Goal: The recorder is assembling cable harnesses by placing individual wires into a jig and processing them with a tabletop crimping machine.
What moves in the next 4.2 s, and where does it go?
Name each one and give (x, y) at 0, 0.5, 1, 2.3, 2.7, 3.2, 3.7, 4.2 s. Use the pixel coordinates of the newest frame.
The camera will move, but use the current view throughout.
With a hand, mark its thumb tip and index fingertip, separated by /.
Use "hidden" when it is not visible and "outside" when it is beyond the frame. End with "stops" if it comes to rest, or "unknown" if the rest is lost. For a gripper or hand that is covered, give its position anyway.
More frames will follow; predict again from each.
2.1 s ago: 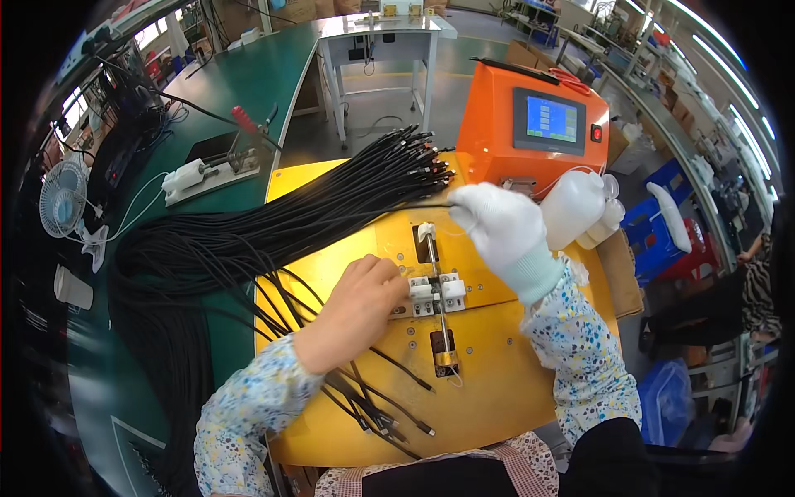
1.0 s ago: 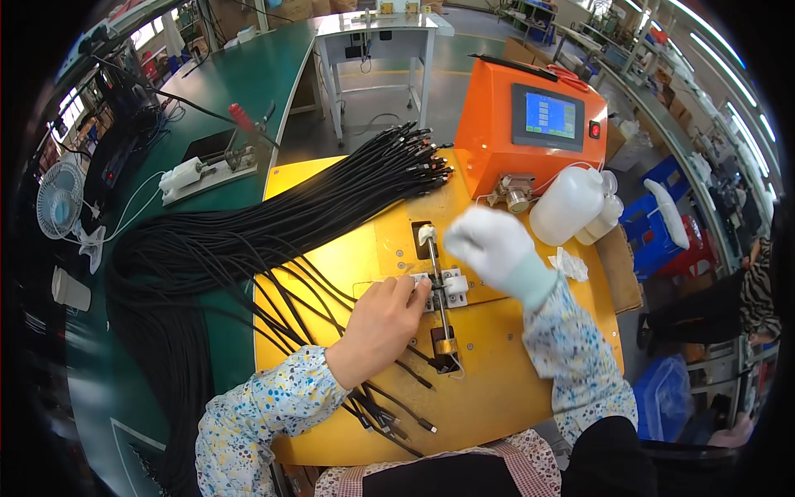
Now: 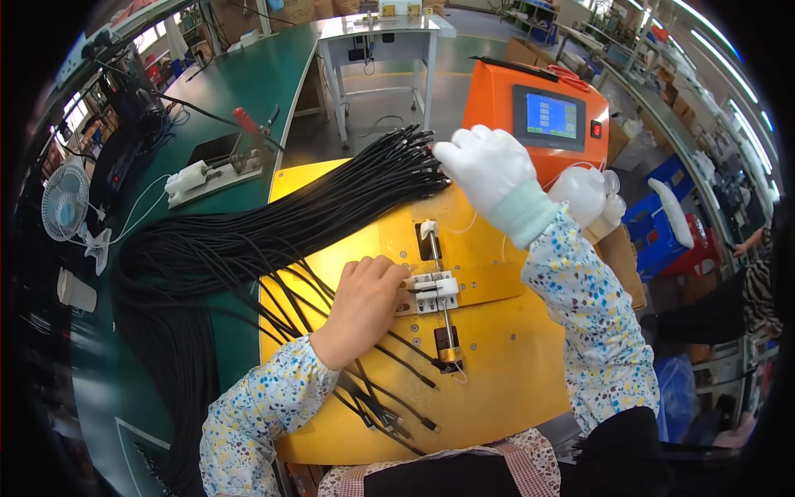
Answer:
black cable: (429, 154) (433, 296) (428, 291) (415, 290) hidden hidden hidden hidden
black cable: hidden hidden hidden (418, 190) (425, 266) (422, 287) (424, 288) (416, 291)
left hand: (400, 295)/(407, 278) (422, 311)/(425, 284) (420, 310)/(423, 306) (401, 295)/(408, 276) (413, 326)/(432, 306) (401, 313)/(422, 284) (402, 310)/(424, 285) (398, 295)/(407, 275)
right hand: (456, 165)/(449, 158) (444, 307)/(445, 295) (450, 293)/(448, 291) (449, 196)/(441, 187) (457, 271)/(455, 266) (444, 230)/(443, 216) (402, 181)/(406, 179) (451, 181)/(446, 177)

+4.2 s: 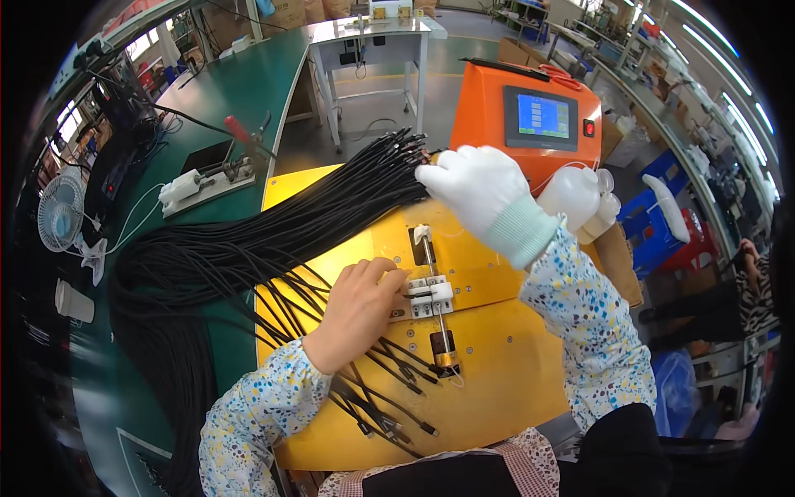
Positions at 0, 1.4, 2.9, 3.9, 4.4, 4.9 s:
black cable: (412, 184) (424, 290) hidden hidden hidden hidden
black cable: hidden hidden hidden hidden (422, 198) (427, 305)
left hand: (394, 300)/(402, 280) (402, 313)/(423, 292) (417, 308)/(413, 308) (403, 317)/(419, 288) (397, 304)/(399, 292) (417, 314)/(417, 308)
right hand: (443, 185)/(438, 181) (397, 205)/(394, 187) (444, 298)/(447, 294) (395, 185)/(394, 182) (451, 203)/(443, 194) (445, 310)/(444, 301)

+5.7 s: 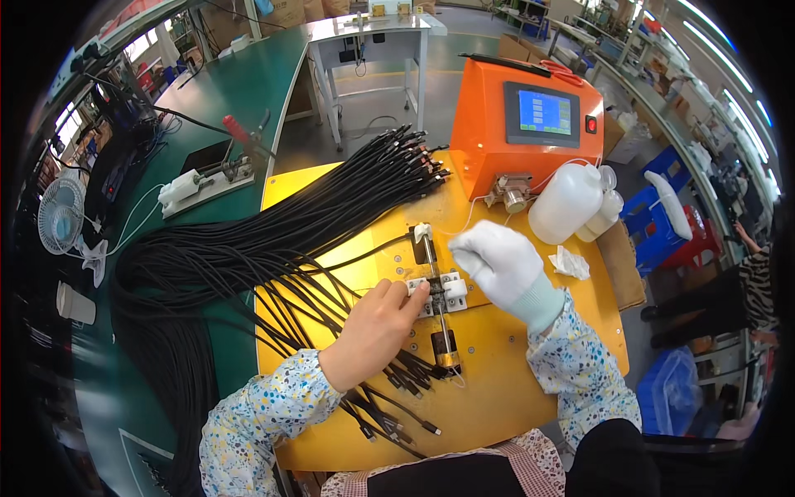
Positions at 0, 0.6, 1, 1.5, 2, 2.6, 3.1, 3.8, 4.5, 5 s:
black cable: (422, 290) (423, 291) (419, 292) (407, 292) (418, 354) hidden hidden hidden hidden hidden
black cable: (388, 244) (388, 241) (387, 239) (387, 237) (397, 283) (424, 290) (420, 291) (412, 296) hidden hidden
black cable: hidden hidden hidden hidden hidden hidden hidden (404, 212) (423, 305) (420, 293)
left hand: (402, 318)/(425, 288) (400, 319)/(422, 288) (396, 313)/(423, 288) (409, 291)/(426, 299) (414, 391)/(436, 371) (401, 311)/(419, 293) (406, 316)/(418, 291) (396, 302)/(400, 291) (416, 315)/(420, 308) (396, 316)/(415, 293)
right hand: (455, 259)/(455, 252) (403, 207)/(403, 207) (414, 202)/(409, 200) (416, 226)/(421, 222) (423, 278)/(428, 276) (448, 290)/(450, 284) (407, 194)/(404, 188) (436, 208)/(426, 201) (440, 310)/(432, 298) (445, 293)/(451, 287)

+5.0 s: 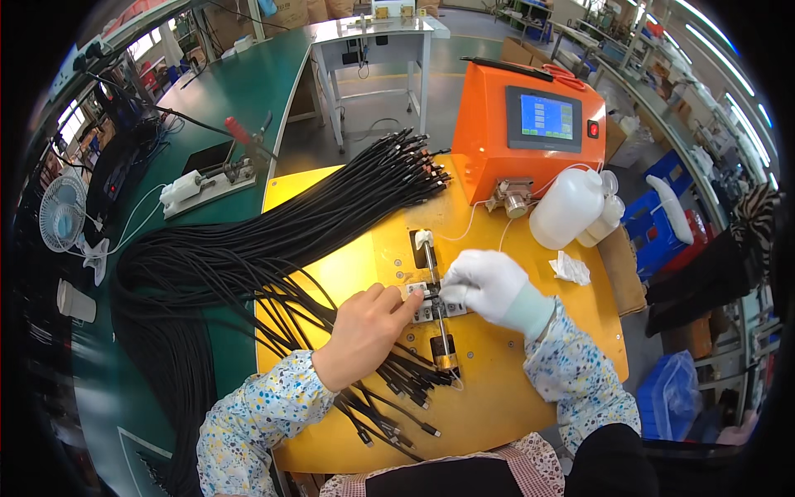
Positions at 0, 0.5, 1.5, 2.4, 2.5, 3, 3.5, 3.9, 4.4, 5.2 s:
black cable: hidden hidden (429, 316) (425, 295) (425, 295) (419, 295) (417, 291) (423, 305) (422, 304) (421, 316)
crumpled white tissue: (570, 268) (570, 268) (570, 268) (570, 268) (570, 268) (570, 268) (570, 268) (570, 268) (560, 271) (426, 304)
left hand: (397, 319)/(416, 297) (400, 319)/(419, 297) (417, 340)/(423, 326) (397, 318)/(423, 292) (400, 319)/(425, 293) (388, 310)/(413, 298) (399, 303)/(416, 294) (417, 313)/(420, 315) (421, 304)/(421, 317) (426, 319)/(426, 325)
right hand: (446, 297)/(452, 292) (412, 191)/(412, 191) (440, 324)/(441, 311) (451, 293)/(457, 291) (450, 292)/(455, 288) (462, 277)/(464, 271) (455, 286)/(456, 286) (445, 301)/(446, 302) (558, 275)/(561, 273) (439, 323)/(435, 309)

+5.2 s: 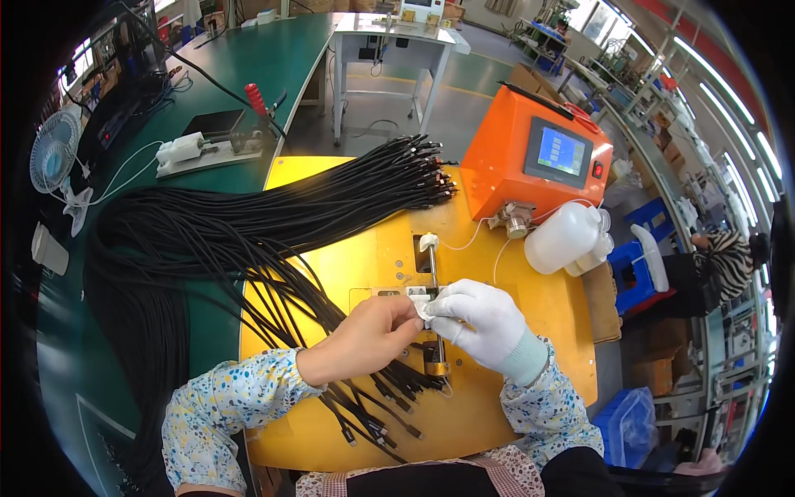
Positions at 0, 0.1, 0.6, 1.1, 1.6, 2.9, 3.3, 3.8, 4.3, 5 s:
black cable: (416, 319) (417, 319) (424, 319) (437, 328) (438, 326) (430, 325) (415, 302) (405, 305) (395, 309) (400, 339)
crumpled white tissue: (424, 308) (425, 308) (528, 267) (532, 282) stops
left hand: (420, 323)/(417, 329) (419, 325)/(419, 331) (423, 320)/(423, 329) (408, 339)/(428, 322) (418, 340)/(428, 325) (427, 331)/(425, 328) (393, 314)/(402, 301) (387, 312)/(378, 315) (388, 319)/(361, 326) (392, 386)/(398, 347)
right hand: (434, 328)/(432, 314) (435, 326)/(430, 313) (537, 274)/(539, 258) (464, 332)/(461, 312) (463, 333)/(462, 315) (451, 328)/(451, 329) (443, 308)/(448, 301) (464, 283)/(469, 274) (464, 289)/(471, 281) (448, 206)/(447, 205)

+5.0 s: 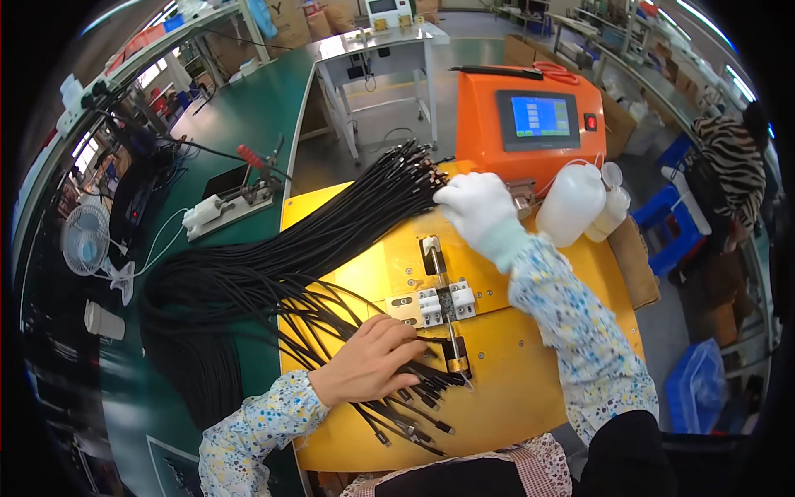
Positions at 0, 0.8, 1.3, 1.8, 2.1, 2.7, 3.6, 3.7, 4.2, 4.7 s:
black cable: (430, 206) (395, 234) (431, 302) (429, 299) (421, 301) (420, 302) (410, 379) stops
black cable: hidden hidden hidden hidden hidden hidden (433, 267) (431, 298) stops
small bunch of black cables: (379, 391) (343, 436) stops
left hand: (420, 384)/(422, 347) (381, 387)/(380, 362) (438, 302)/(438, 293) (427, 310)/(436, 295) (415, 319)/(432, 297) (417, 319)/(433, 298) (419, 315)/(419, 288) (419, 315)/(422, 298) (429, 311)/(433, 300) (416, 319)/(432, 294)
right hand: (447, 203)/(445, 203) (426, 211)/(424, 204) (466, 295)/(463, 285) (463, 297)/(460, 288) (463, 275)/(463, 268) (424, 204)/(420, 197) (450, 268)/(448, 259) (452, 299)/(450, 289) (447, 312)/(447, 302) (453, 252)/(458, 246)

